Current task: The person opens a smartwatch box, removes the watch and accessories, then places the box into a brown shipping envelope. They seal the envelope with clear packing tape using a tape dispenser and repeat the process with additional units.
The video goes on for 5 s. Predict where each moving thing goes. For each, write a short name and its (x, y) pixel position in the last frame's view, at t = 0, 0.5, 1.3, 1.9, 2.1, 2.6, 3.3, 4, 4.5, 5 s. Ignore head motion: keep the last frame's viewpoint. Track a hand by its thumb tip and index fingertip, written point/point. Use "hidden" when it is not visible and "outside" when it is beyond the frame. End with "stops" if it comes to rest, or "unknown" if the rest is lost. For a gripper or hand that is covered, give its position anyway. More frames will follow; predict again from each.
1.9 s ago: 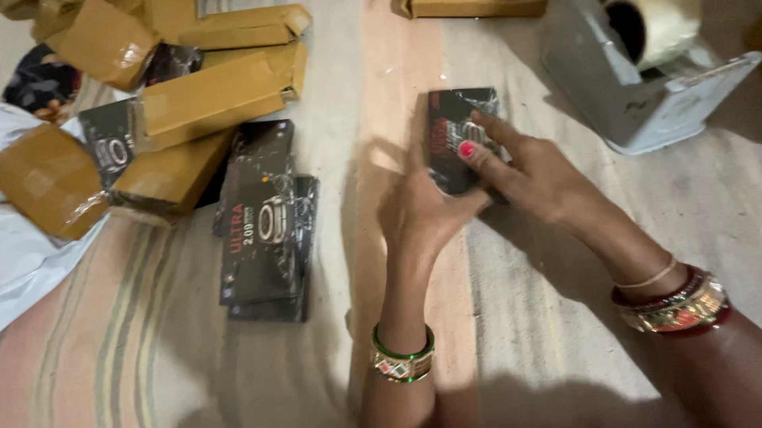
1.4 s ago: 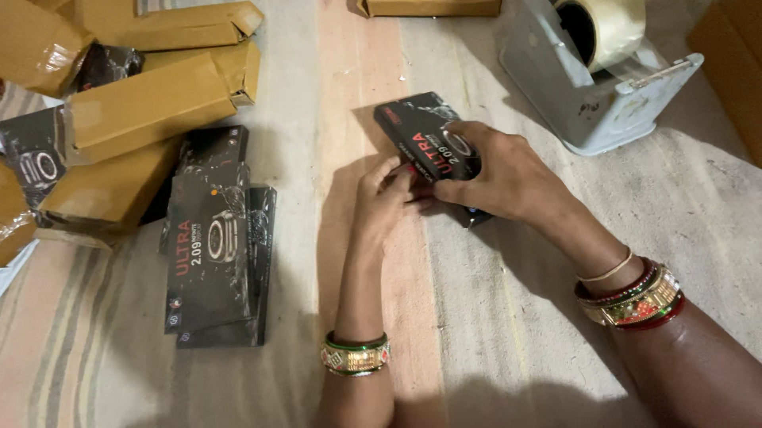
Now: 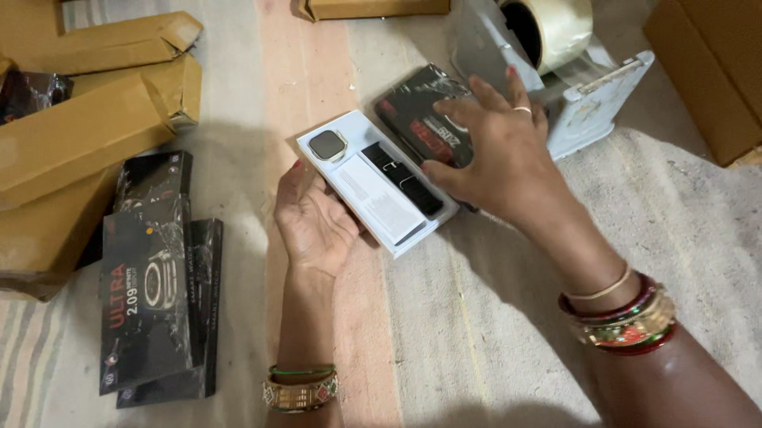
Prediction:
black smartwatch box (printed lid): (438, 128) (463, 142) stops
white plastic tray: (375, 181) (321, 180) (384, 148) (280, 188) (273, 187) (351, 187) (331, 187) (322, 190) (361, 189) (337, 202)
smartwatch body: (327, 145) (342, 142) (362, 138) stops
black ribbed watch strap: (402, 178) (386, 193) (359, 215) (369, 206) (377, 196) (362, 164) (348, 191) (351, 192) (389, 191) (365, 207)
white charging cable: hidden hidden (413, 217) hidden hidden hidden hidden hidden (354, 215) (351, 236)
white paper leaflet: (376, 197) (369, 209) (357, 227) stops
left hand: (290, 165)/(341, 148) (297, 174)/(302, 162) (302, 171)/(305, 167) (256, 182)/(268, 168) (250, 183)/(262, 164) (311, 173)/(317, 164) (285, 180)/(310, 164) (275, 181)/(297, 163) (310, 172)/(335, 156) (285, 180)/(307, 168)
right hand: (427, 163)/(438, 112) (358, 245)/(345, 195) (390, 170)/(392, 128) (384, 235)/(400, 216) (403, 220)/(411, 210) (398, 177)/(391, 144) (385, 200)/(376, 180) (435, 201)/(428, 176) (383, 188)/(389, 161) (349, 174)/(329, 134)

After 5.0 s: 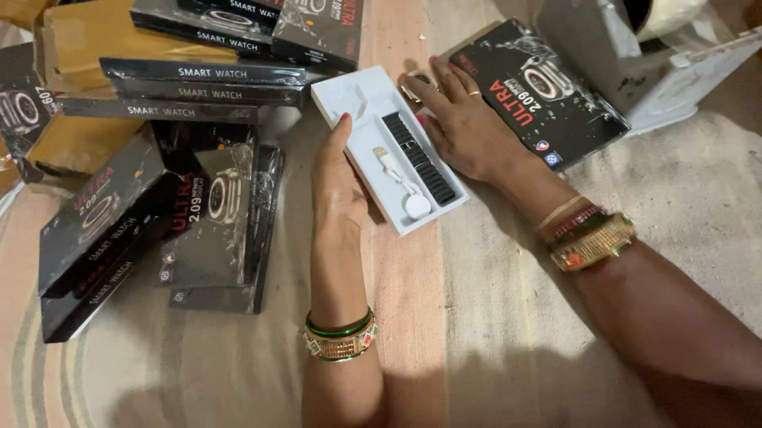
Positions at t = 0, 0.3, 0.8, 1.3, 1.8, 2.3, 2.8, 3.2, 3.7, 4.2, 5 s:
black smartwatch box (printed lid): (536, 93) (536, 93) (536, 93) (536, 93) (536, 93) (536, 93) (536, 93) (536, 93) (536, 93) (536, 93) (532, 121)
white plastic tray: (388, 150) (394, 151) (403, 149) (416, 155) (424, 157) (463, 173) (460, 177) (383, 155) (415, 162) (408, 159) (419, 163)
smartwatch body: (414, 87) (445, 79) (511, 63) (581, 74) (525, 101) (465, 94) (436, 107) (347, 93) (372, 105) stops
black ribbed watch strap: (418, 158) (423, 159) (432, 162) (446, 168) (452, 176) (488, 200) (481, 206) (409, 167) (457, 198) stops
white charging cable: (404, 184) (406, 185) (411, 193) (425, 196) (428, 202) (458, 219) (450, 221) (384, 193) (426, 194) stops
white paper leaflet: (483, 143) (483, 143) (483, 143) (483, 143) (483, 143) (483, 141) (484, 139) (484, 138) (458, 148) (430, 159) (444, 161)
left hand: (341, 117)/(360, 110) (350, 117)/(369, 110) (357, 115)/(379, 106) (375, 115)/(395, 110) (388, 119)/(407, 116) (431, 150)/(441, 152) (426, 158)/(433, 154) (347, 136)/(362, 124) (371, 121)/(388, 128) (378, 123)/(397, 130) (380, 130)/(398, 135)
right hand: (414, 117)/(401, 69) (404, 112)/(391, 60) outside/(509, 20) (711, 11)/outside (553, 33)/(513, 84) (484, 81)/(490, 74) (466, 109)/(470, 100) (466, 169)/(484, 111) (458, 138)/(459, 127) (406, 166)/(422, 161) (502, 174)/(533, 79)

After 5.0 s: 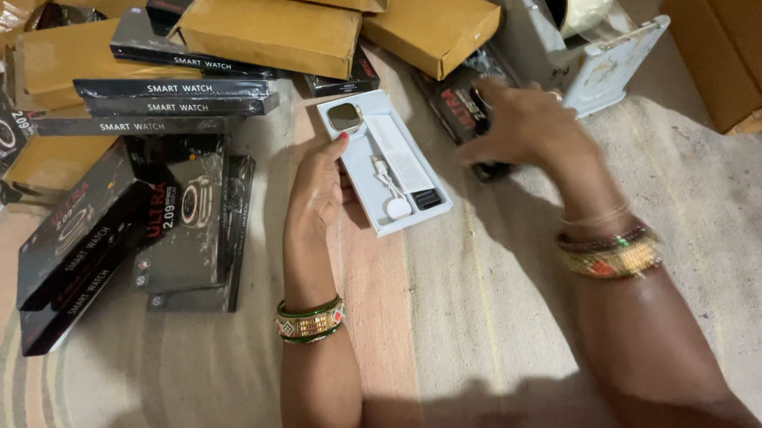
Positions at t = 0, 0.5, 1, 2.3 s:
black smartwatch box (printed lid): (470, 113) (402, 159) (415, 165) (465, 121)
white plastic tray: (385, 162) (384, 199) hidden hidden
left hand: (346, 134)/(364, 138) (350, 133)/(381, 158) (333, 127)/(358, 133) (339, 110)/(342, 116)
right hand: (452, 162)/(472, 79) (396, 216)/(421, 136) (441, 226)/(420, 131) (473, 87)/(469, 95)

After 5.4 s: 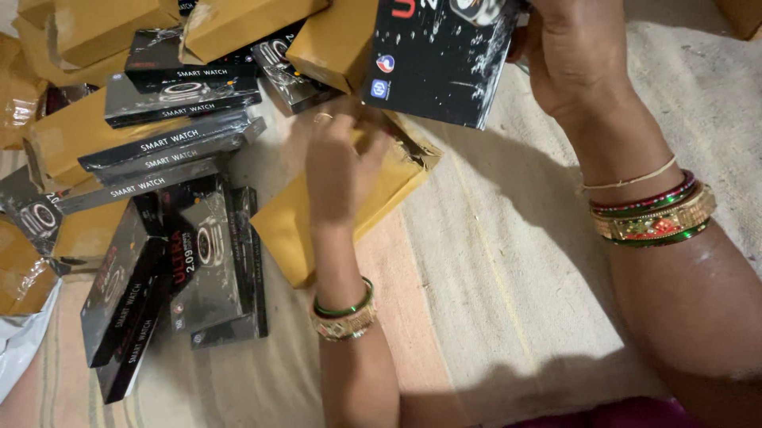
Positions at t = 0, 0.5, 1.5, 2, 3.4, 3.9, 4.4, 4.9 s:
black smartwatch box (printed lid): (443, 42) (412, 50) (428, 53) (423, 68) hidden hidden hidden hidden
left hand: (385, 131)/(374, 123) (438, 164)/(393, 138) (434, 169)/(402, 138) (438, 162)/(368, 114) (426, 160)/(353, 62) (433, 163)/(367, 97) (438, 169)/(363, 89) (416, 203)/(382, 94)
right hand: outside (441, 12)/(441, 7) (453, 46)/(462, 5) (437, 69)/(452, 12) (407, 90)/(400, 97) (429, 136)/(423, 101) (411, 135)/(411, 120) (408, 140)/(408, 120)

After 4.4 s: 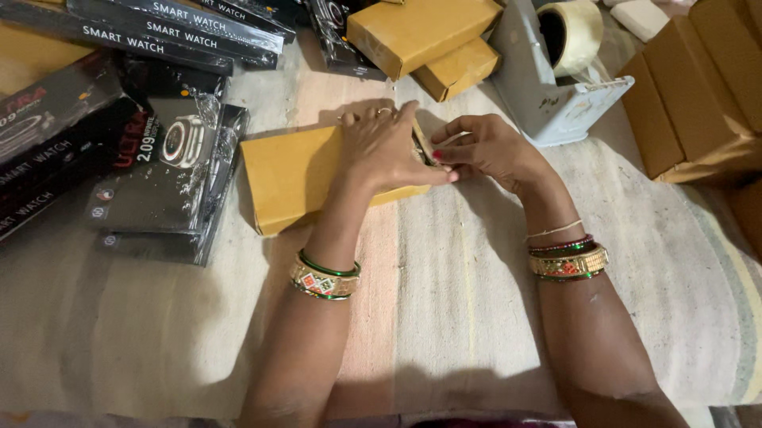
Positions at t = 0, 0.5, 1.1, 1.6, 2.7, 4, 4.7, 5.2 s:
brown cardboard mailer box: (339, 174) (343, 171) (344, 171) (350, 173) (345, 174) (386, 209) (397, 238) (412, 230)
left hand: (443, 191)/(410, 101) (412, 209)/(425, 113) (427, 201)/(412, 107) (424, 206)/(417, 114) (416, 200)/(425, 124) (419, 128)/(405, 114) (425, 144)/(425, 137) (439, 131)/(437, 113)
right hand: (438, 154)/(437, 145) (436, 156)/(438, 143) (452, 178)/(447, 135) (464, 154)/(467, 134) (439, 157)/(433, 145) (458, 132)/(462, 130) (453, 152)/(457, 150) (465, 154)/(464, 140)

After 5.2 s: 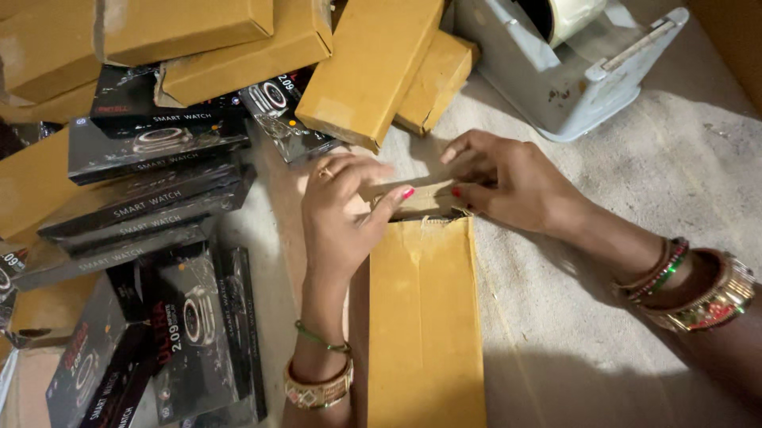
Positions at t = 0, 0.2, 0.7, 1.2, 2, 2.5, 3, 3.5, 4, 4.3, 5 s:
brown cardboard mailer box: (424, 323) (423, 324) (422, 329) (433, 326) (398, 289) (395, 293) (389, 288) (383, 291) (374, 296) stops
left hand: (407, 193)/(395, 176) (426, 222)/(423, 206) (421, 231)/(412, 223) (495, 310)/(367, 186) (456, 297)/(428, 152) (457, 305)/(434, 167) (455, 303)/(449, 185) (448, 300)/(430, 190) (439, 293)/(422, 189) (439, 296)/(424, 188) (440, 289)/(422, 187)
right hand: (458, 190)/(450, 171) (452, 202)/(444, 188) (448, 234)/(452, 227) (460, 170)/(459, 172) (450, 195)/(462, 214) (454, 208)/(459, 214) (468, 226)/(464, 214) (468, 246)/(453, 222) (602, 13)/outside outside/(594, 10) (614, 71)/(619, 76)

